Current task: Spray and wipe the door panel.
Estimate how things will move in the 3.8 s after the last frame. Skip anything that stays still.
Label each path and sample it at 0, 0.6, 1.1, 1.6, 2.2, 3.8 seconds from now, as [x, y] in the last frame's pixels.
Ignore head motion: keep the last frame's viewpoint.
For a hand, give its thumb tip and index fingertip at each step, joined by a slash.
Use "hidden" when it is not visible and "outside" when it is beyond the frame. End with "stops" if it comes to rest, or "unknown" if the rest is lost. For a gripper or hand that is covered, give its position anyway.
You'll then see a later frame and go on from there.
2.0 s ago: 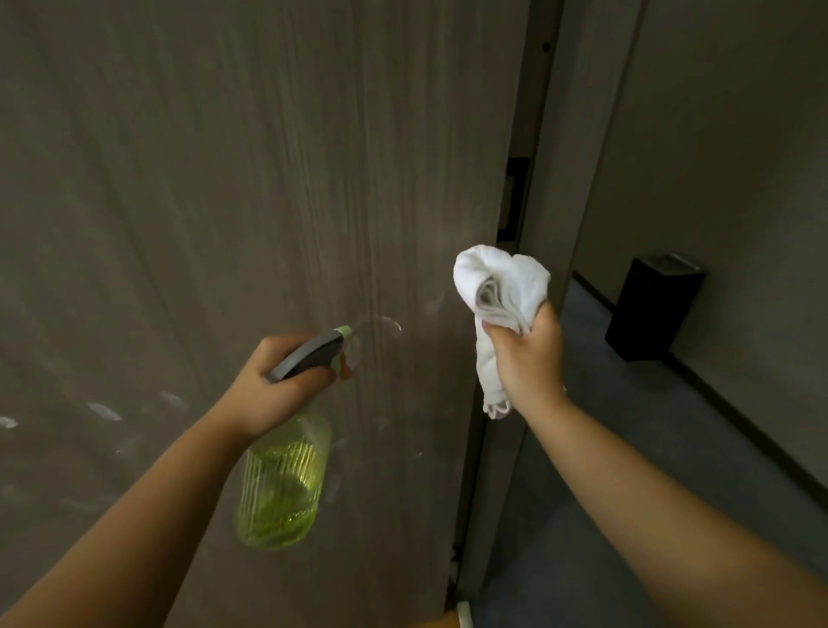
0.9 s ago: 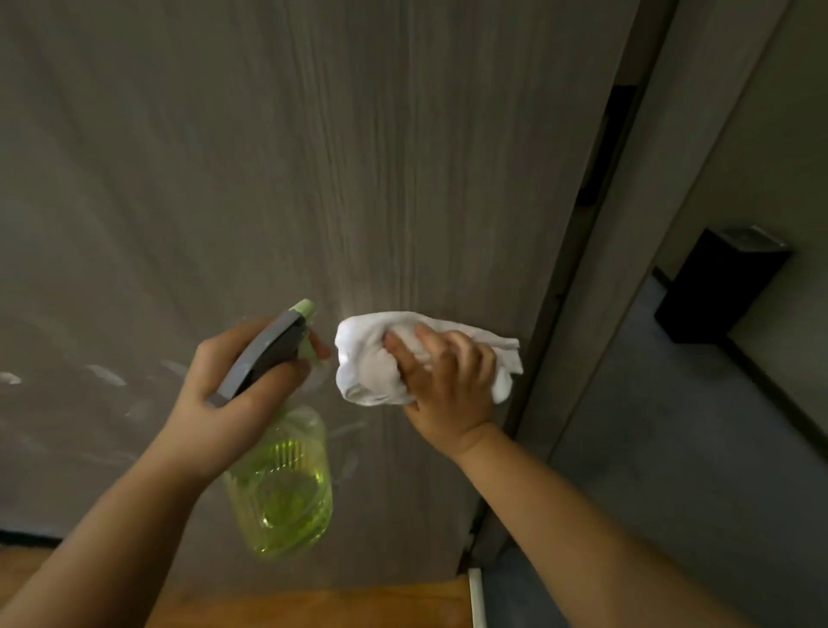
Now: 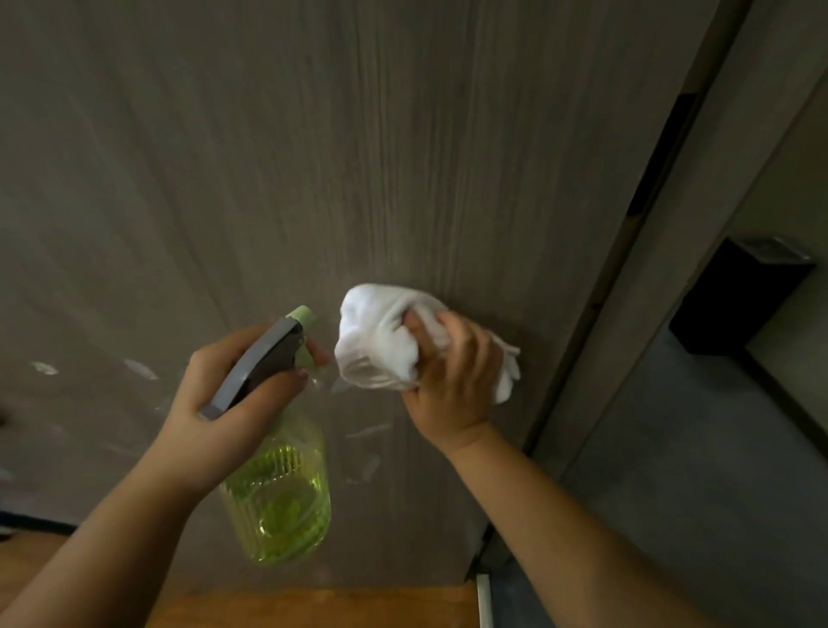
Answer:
green spray bottle: [276, 464] [227, 495] [237, 497] [196, 460] [179, 503] [91, 612]
white cloth: [408, 341] [492, 353] [478, 352] [373, 289] [354, 315] [369, 339]
left hand: [305, 374]/[308, 339] [282, 406]/[311, 397] [299, 424]/[310, 422] [238, 382]/[257, 372] [218, 412]/[244, 398] [139, 484]/[163, 476]
right hand: [406, 344]/[415, 306] [478, 372]/[519, 340] [449, 366]/[511, 335] [364, 296]/[379, 259] [364, 317]/[367, 271] [344, 356]/[391, 316]

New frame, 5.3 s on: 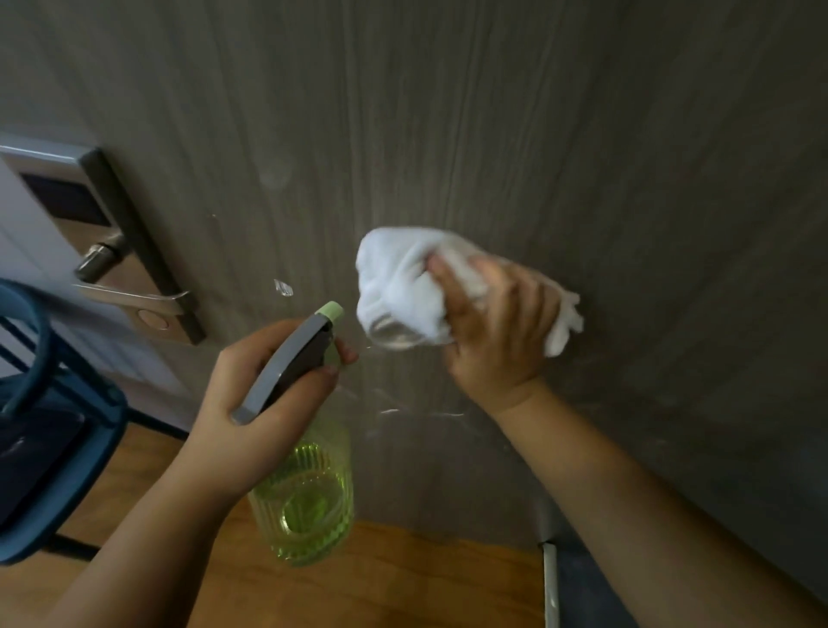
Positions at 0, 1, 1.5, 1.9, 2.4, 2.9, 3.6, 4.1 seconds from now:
green spray bottle: [303, 464] [162, 461] outside [5, 439] [30, 459] outside [10, 389] outside
white cloth: [437, 287] [381, 343] [209, 313] [176, 278] [185, 322] hidden [148, 244] [249, 254]
left hand: [338, 365]/[341, 336] [246, 361]/[248, 328] [65, 355]/[120, 284] outside/[71, 214] [41, 263]/[125, 234] outside outside/[2, 26] outside/[21, 151]
right hand: [453, 284]/[442, 244] [366, 301]/[398, 280] [229, 247]/[287, 233] [252, 247]/[268, 236] [269, 143]/[295, 21] unknown

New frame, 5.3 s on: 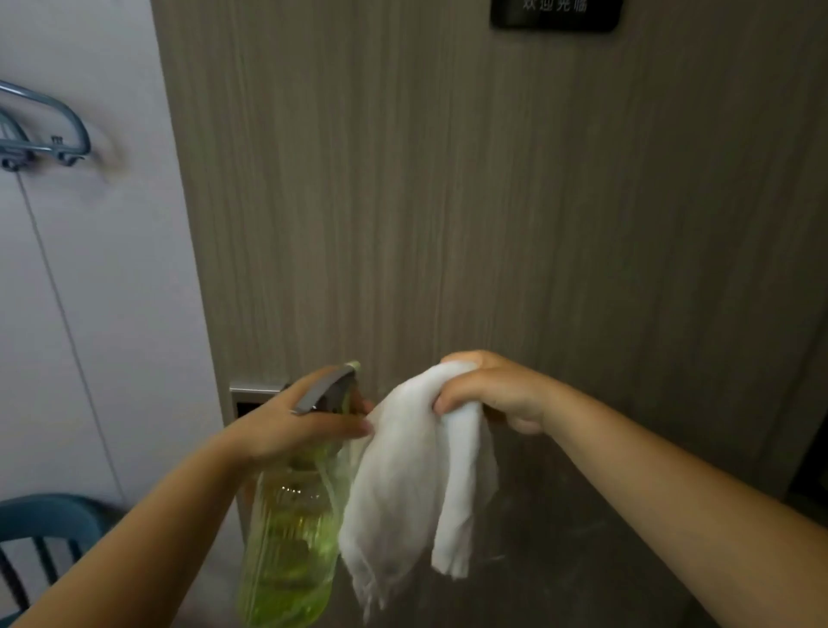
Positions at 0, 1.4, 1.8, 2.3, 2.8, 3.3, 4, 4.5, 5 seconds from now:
green spray bottle: [299, 511] [323, 508] [326, 561] [324, 596] [326, 558] [318, 543] [297, 568] [296, 584] [339, 627]
white cloth: [414, 473] [403, 438] [426, 490] [482, 406] [416, 355] [397, 468] [374, 392] [406, 482] [495, 456]
left hand: [375, 432]/[375, 401] [385, 396]/[372, 368] [375, 460]/[383, 437] [367, 503]/[368, 498] [352, 479]/[350, 463] [338, 480]/[345, 457] [315, 491]/[324, 475] [320, 508]/[329, 486] [379, 538]/[377, 536]
right hand: [432, 413]/[429, 398] [395, 415]/[381, 389] [413, 441]/[398, 447] [474, 407]/[498, 383] [399, 362]/[402, 330] [366, 477]/[350, 465] [355, 396]/[334, 379] [385, 489]/[369, 484] [488, 465]/[495, 432]

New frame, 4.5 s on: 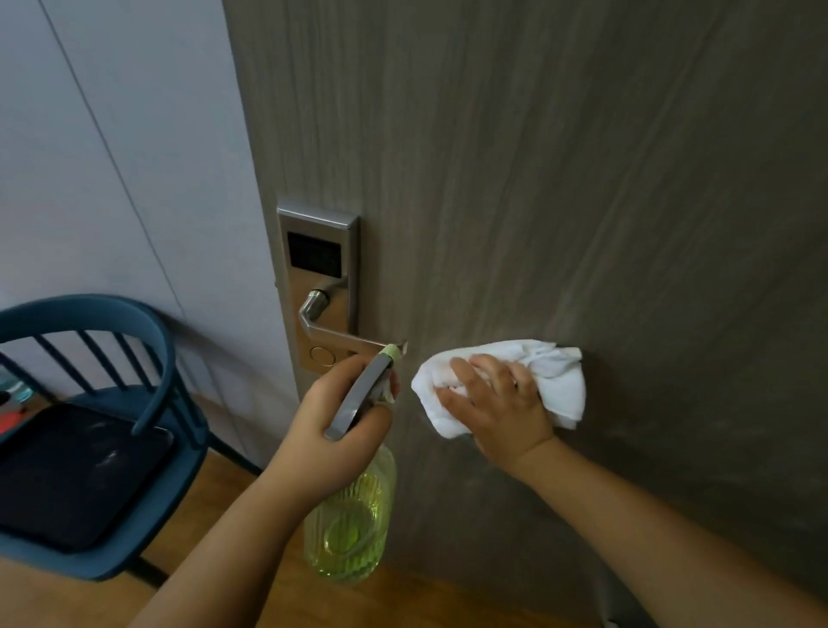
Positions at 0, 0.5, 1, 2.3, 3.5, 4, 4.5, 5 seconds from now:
green spray bottle: [353, 492] [402, 544] [463, 524] [455, 520] [341, 529] [339, 492] [343, 499] [356, 525]
white cloth: [502, 382] [652, 383] [656, 334] [585, 339] [486, 405] [421, 389] [424, 417] [433, 399]
left hand: [392, 401]/[407, 375] [467, 454]/[459, 443] [515, 447]/[504, 435] [480, 443]/[504, 431] [371, 461]/[369, 465] [353, 426]/[355, 417] [364, 435]/[359, 441] [375, 472]/[379, 454]
right hand: [473, 385]/[449, 372] [635, 392]/[664, 350] [640, 351]/[651, 302] [547, 326]/[539, 313] [474, 407]/[505, 378] [401, 401]/[391, 371] [416, 427]/[397, 399] [418, 419]/[398, 391]

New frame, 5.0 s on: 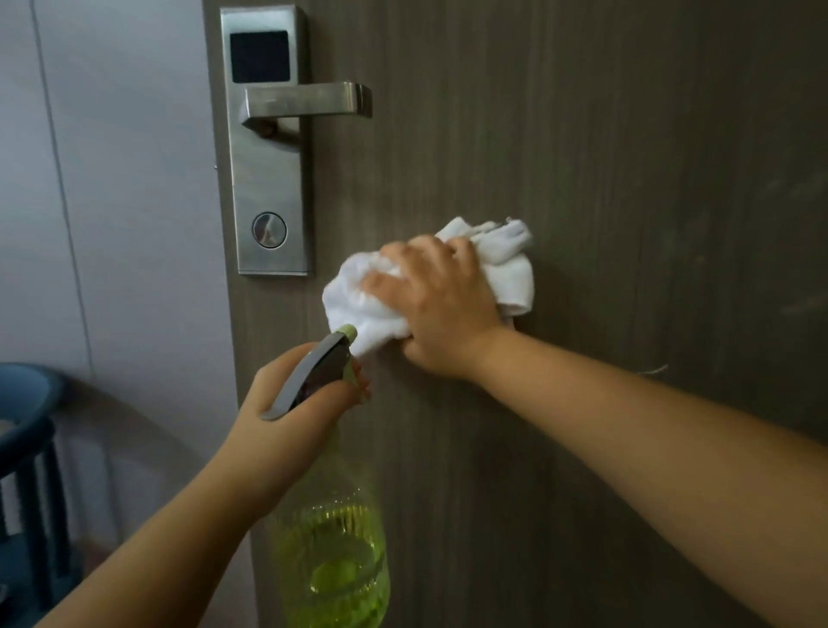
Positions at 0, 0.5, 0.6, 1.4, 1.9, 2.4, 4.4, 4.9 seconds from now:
green spray bottle: [327, 511] [374, 591] [383, 593] [381, 554] [389, 560] hidden [473, 564] [459, 563]
white cloth: [424, 282] [566, 263] [608, 240] [473, 358] [478, 281] [480, 433] [565, 382] [555, 348]
left hand: [354, 386]/[358, 358] [437, 471]/[429, 449] [438, 461]/[431, 451] [405, 430]/[403, 404] [415, 444]/[416, 408] unknown
right hand: [410, 330]/[376, 277] [552, 240]/[562, 189] [598, 214]/[601, 163] [436, 382]/[431, 333] [464, 297]/[444, 242] [444, 451]/[432, 414] [550, 386]/[554, 331] [535, 367]/[561, 313]

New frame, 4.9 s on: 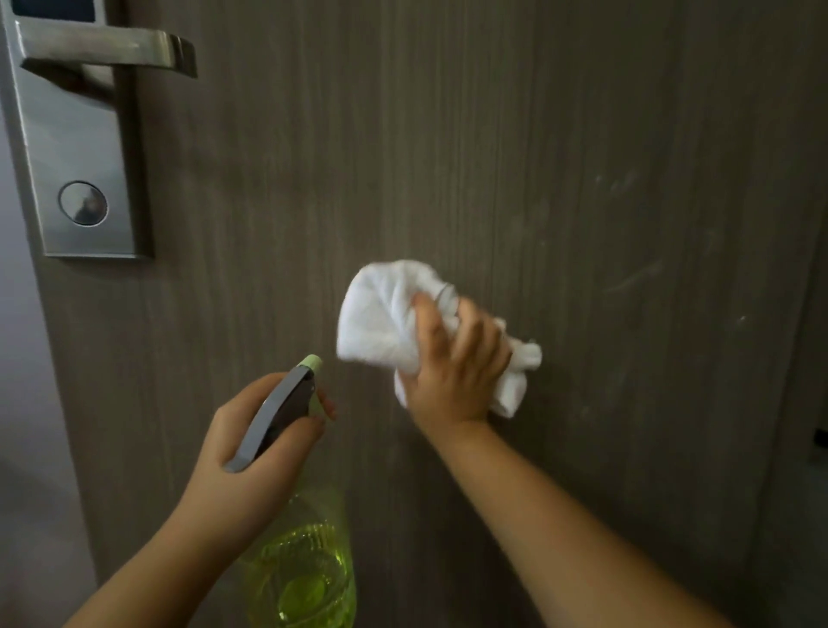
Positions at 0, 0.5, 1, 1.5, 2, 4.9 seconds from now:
green spray bottle: [300, 553] [292, 554] [445, 553] [441, 522] [444, 539] [431, 411]
white cloth: [420, 330] [413, 422] [689, 399] [534, 297] [577, 311] [564, 270]
right hand: [406, 350]/[423, 296] [397, 439]/[422, 380] [710, 348]/[726, 337] [509, 315]/[556, 261] [564, 327]/[595, 264] [553, 290]/[572, 231]

